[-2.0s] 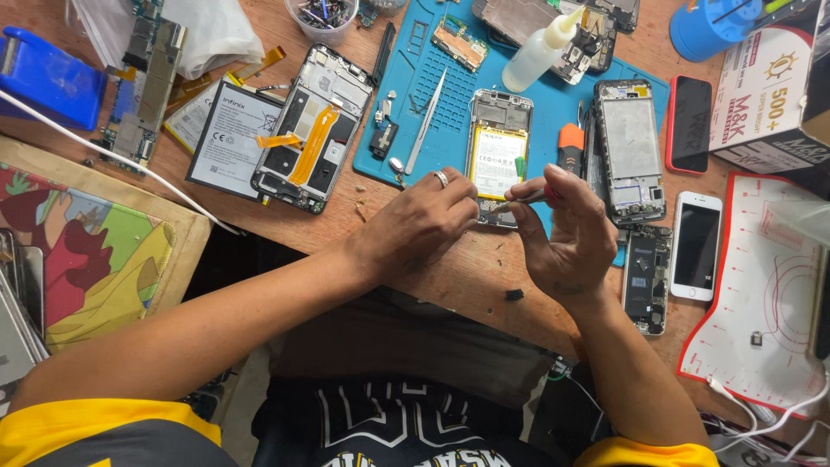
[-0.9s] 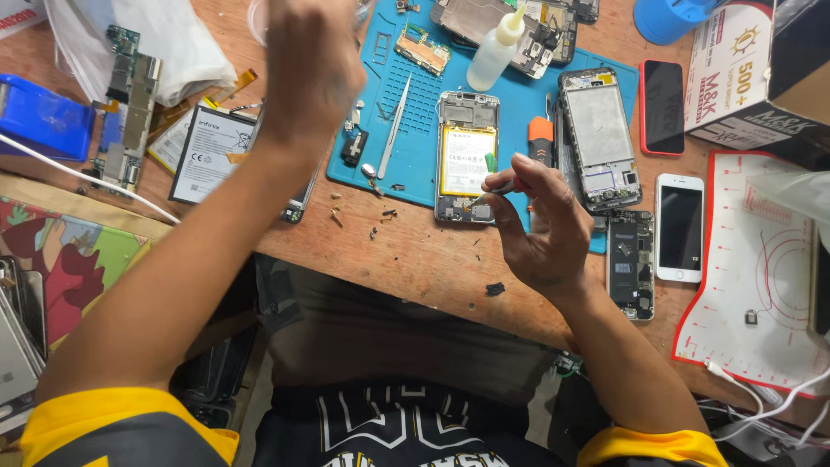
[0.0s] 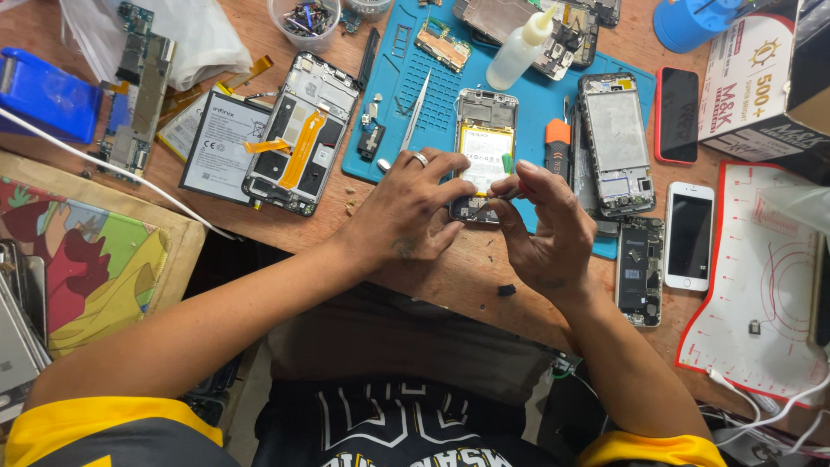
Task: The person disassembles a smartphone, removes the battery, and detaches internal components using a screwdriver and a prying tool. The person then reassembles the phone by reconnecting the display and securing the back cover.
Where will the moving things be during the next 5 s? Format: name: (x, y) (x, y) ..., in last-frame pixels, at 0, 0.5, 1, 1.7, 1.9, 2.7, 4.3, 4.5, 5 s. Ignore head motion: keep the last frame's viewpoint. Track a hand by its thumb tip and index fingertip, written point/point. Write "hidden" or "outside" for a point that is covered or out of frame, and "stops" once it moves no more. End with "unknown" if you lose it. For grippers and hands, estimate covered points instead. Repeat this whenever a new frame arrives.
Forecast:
precision screwdriver with red cap: (507, 192) (505, 206) (501, 200) (508, 206) (504, 200) (500, 201) (550, 187) (540, 189) (517, 202)
left hand: (454, 227)/(472, 189) (448, 212)/(472, 191) (442, 209)/(470, 190) (458, 224)/(472, 188) (456, 224)/(471, 188) (454, 225)/(471, 171) unknown
right hand: (492, 205)/(522, 164) (482, 211)/(503, 186) (489, 222)/(504, 187) (489, 227)/(506, 191) (501, 210)/(515, 176) (487, 223)/(511, 175) (545, 190)/(586, 151) (527, 185)/(561, 148) (505, 205)/(523, 171)

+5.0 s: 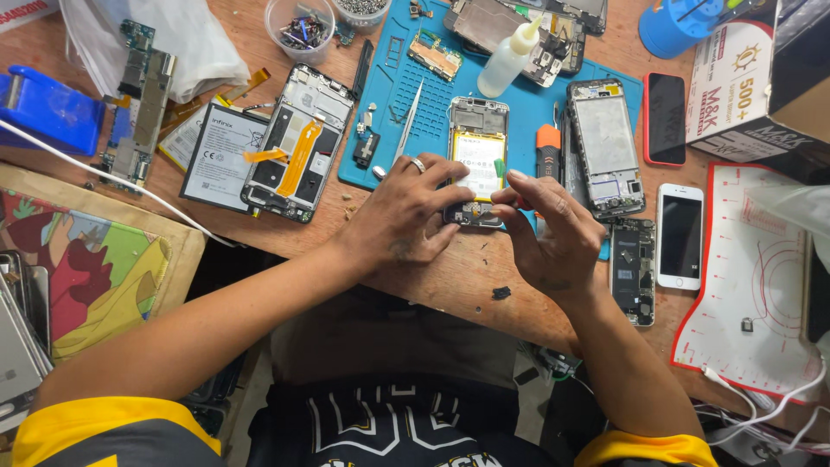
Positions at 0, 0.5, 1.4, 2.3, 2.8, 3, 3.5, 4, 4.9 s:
right hand: (495, 207)/(511, 172) (484, 209)/(507, 171) (491, 210)/(496, 172) (486, 214)/(494, 177) (511, 199)/(521, 160) (514, 198)/(524, 160) (503, 204)/(512, 167) (488, 219)/(498, 188) (507, 205)/(532, 158)

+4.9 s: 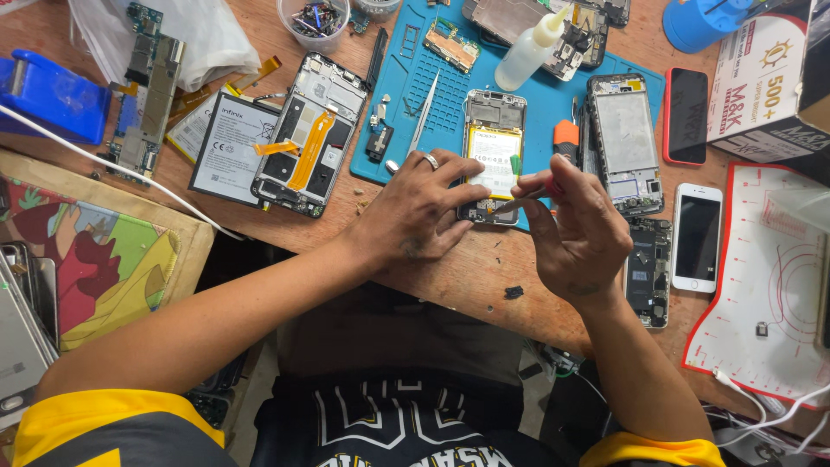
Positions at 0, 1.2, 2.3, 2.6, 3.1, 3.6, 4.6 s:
precision screwdriver with red cap: (527, 198) (525, 199) (517, 210) (515, 205) (529, 200) (529, 197) (548, 192)
left hand: (464, 228)/(488, 192) (483, 217)/(474, 207) (472, 217)/(469, 207) (471, 218)/(471, 208) (471, 219)/(472, 209) (484, 227)/(478, 219) outside
right hand: (525, 207)/(556, 159) (521, 201)/(549, 165) (504, 223)/(525, 195) (517, 213)/(530, 178) (543, 199)/(558, 167) (542, 196)/(557, 164) (549, 188)/(573, 160)

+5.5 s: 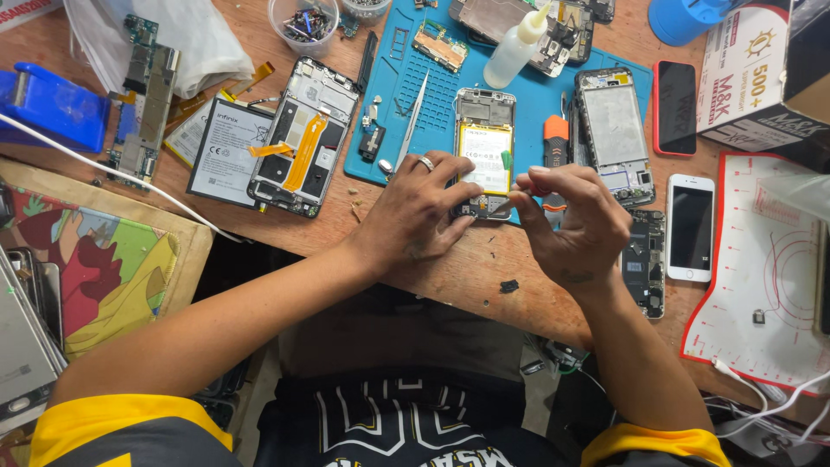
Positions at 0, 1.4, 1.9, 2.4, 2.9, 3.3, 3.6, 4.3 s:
left hand: (466, 225)/(477, 192) (479, 226)/(475, 189) (481, 224)/(476, 193) (479, 225)/(477, 191) (478, 223)/(483, 214) stops
right hand: (515, 195)/(539, 169) (499, 210)/(519, 169) (504, 203)/(519, 169) (519, 201)/(528, 157) (505, 211)/(524, 164) (508, 201)/(526, 162) (497, 211)/(522, 160) (506, 201)/(530, 149)

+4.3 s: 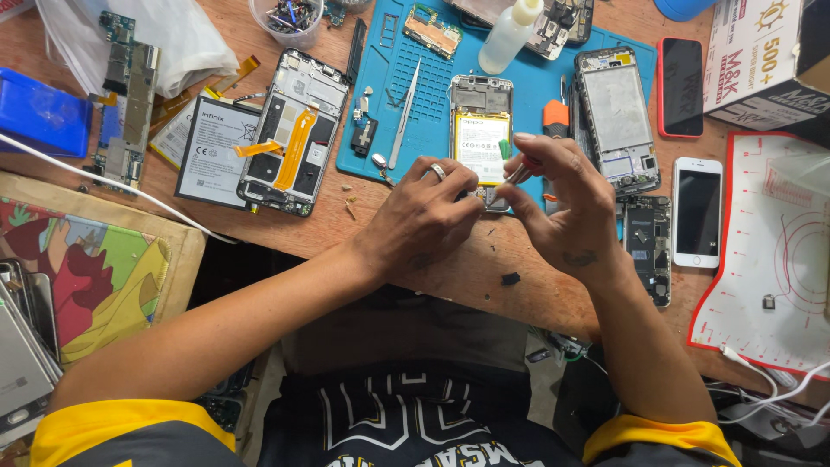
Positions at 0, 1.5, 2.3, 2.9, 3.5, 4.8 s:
precision screwdriver with red cap: (516, 175) (551, 166) (555, 163) (543, 172) stops
left hand: (473, 215)/(474, 203) (490, 194)/(481, 194) outside/(333, 7) (467, 220)/(474, 193) (468, 219)/(472, 188) (466, 220)/(474, 160)
right hand: (501, 194)/(523, 139) (536, 167)/(573, 122) (540, 167)/(584, 119) (530, 176)/(566, 127) (526, 177)/(560, 131) (525, 193)/(561, 144)

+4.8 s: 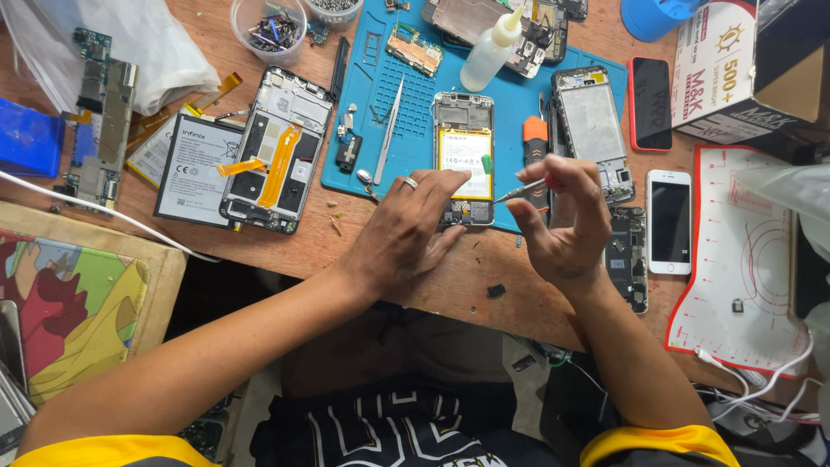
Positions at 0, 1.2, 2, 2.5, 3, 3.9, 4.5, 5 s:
precision screwdriver with red cap: (527, 188) (534, 190) (538, 194) (550, 195) (561, 188) (527, 196) (523, 199) (521, 201)
left hand: (456, 232)/(464, 174) (462, 235)/(459, 181) (466, 229)/(464, 203) (397, 112)/(401, 112) outside (464, 229)/(471, 198) (465, 227)/(472, 198) (465, 221)/(469, 201)
right hand: (514, 206)/(548, 160) (526, 191)/(561, 153) (528, 207)/(586, 159) (533, 207)/(596, 168) (546, 200)/(603, 161) (508, 209)/(543, 169) (524, 204)/(540, 167) (510, 220)/(538, 172)

